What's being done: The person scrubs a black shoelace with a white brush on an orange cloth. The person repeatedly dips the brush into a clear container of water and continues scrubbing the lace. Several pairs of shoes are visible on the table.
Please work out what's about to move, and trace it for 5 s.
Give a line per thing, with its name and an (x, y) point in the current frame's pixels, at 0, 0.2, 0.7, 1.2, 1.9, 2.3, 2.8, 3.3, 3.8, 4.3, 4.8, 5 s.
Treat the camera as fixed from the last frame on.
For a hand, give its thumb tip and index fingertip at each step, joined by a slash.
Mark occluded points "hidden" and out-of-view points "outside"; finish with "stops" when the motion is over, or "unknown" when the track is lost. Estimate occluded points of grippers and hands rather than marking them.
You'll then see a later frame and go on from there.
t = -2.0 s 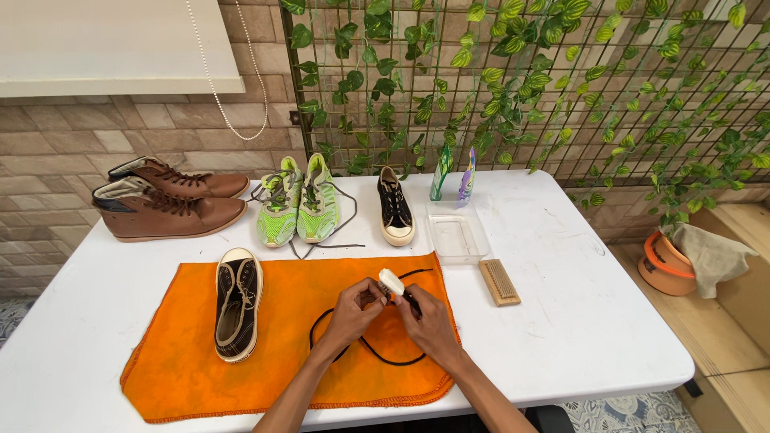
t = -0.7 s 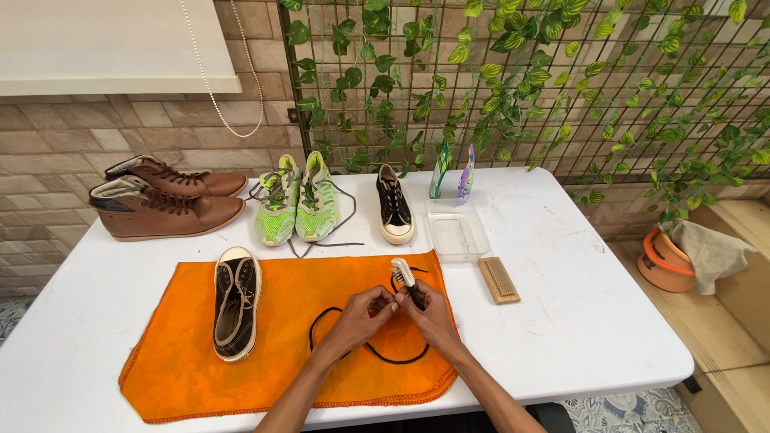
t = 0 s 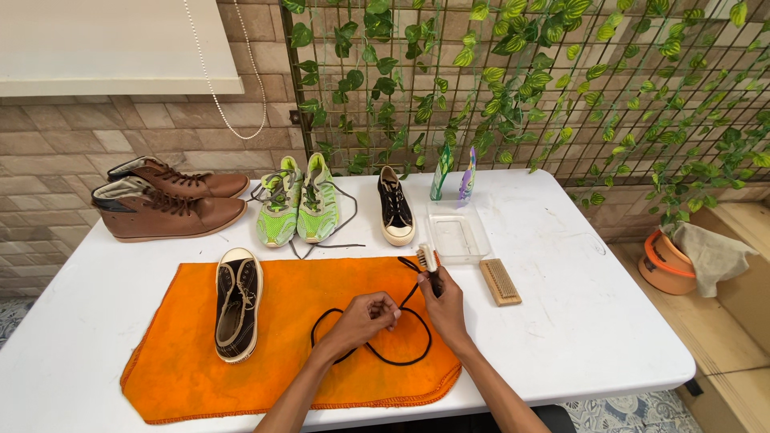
white brush with black handle: (431, 265) (428, 261) (458, 236) (458, 232) (416, 274) (402, 279) stops
left hand: (401, 310)/(398, 319) (395, 297)/(392, 309) (386, 291)/(385, 295) (384, 289)/(386, 292) (375, 289)/(376, 295) (379, 293)/(380, 299) stops
right hand: (422, 273)/(422, 280) (426, 271)/(428, 275) (463, 244)/(465, 239) (462, 239)/(465, 234) (424, 281)/(423, 277) (413, 288)/(408, 282) (415, 289)/(407, 285) (410, 291)/(404, 289) stops

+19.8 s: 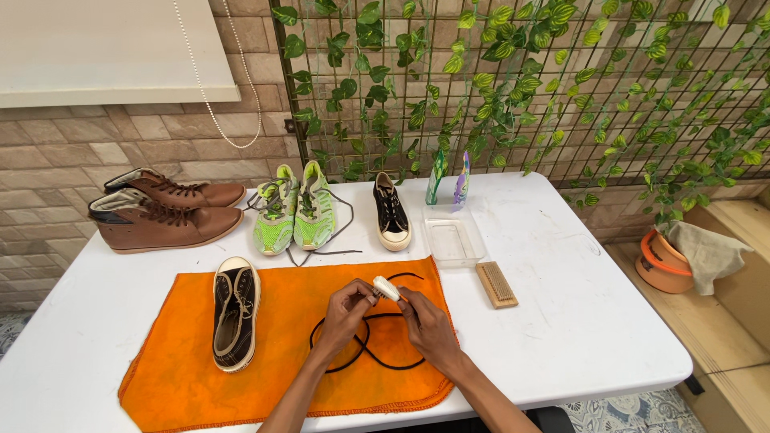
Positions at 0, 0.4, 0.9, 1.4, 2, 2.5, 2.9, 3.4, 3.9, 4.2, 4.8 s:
left hand: (374, 297)/(375, 303) (374, 296)/(375, 302) (374, 297)/(374, 303) (374, 297)/(374, 301) (373, 296)/(374, 303) (373, 297)/(373, 304) (374, 296)/(373, 303) (371, 297)/(372, 303) (372, 297)/(373, 303) (372, 297)/(374, 303) (392, 310)/(395, 314)
right hand: (402, 305)/(399, 289) (401, 304)/(399, 288) (405, 301)/(402, 286) (402, 305)/(398, 289) (404, 304)/(401, 288) (402, 307)/(399, 291) (405, 304)/(402, 288) (403, 307)/(400, 290) (404, 305)/(400, 290) (404, 305)/(400, 289) (396, 308)/(395, 308)

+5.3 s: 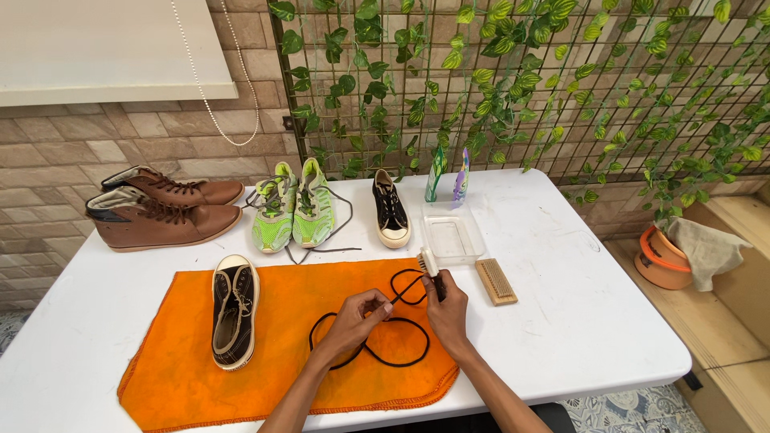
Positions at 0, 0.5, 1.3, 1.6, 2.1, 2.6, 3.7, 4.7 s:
white brush with black handle: (432, 268) (399, 285) (394, 289) (398, 287) (399, 294) (411, 281) (394, 291) (400, 286)
left hand: (393, 305)/(390, 315) (375, 293)/(375, 304) stops
right hand: (424, 279)/(428, 291) (401, 295)/(402, 284) (397, 301)/(397, 288) (401, 298)/(401, 290) (403, 304)/(402, 291) (411, 292)/(409, 282) (397, 300)/(395, 294) (393, 298)/(397, 301)

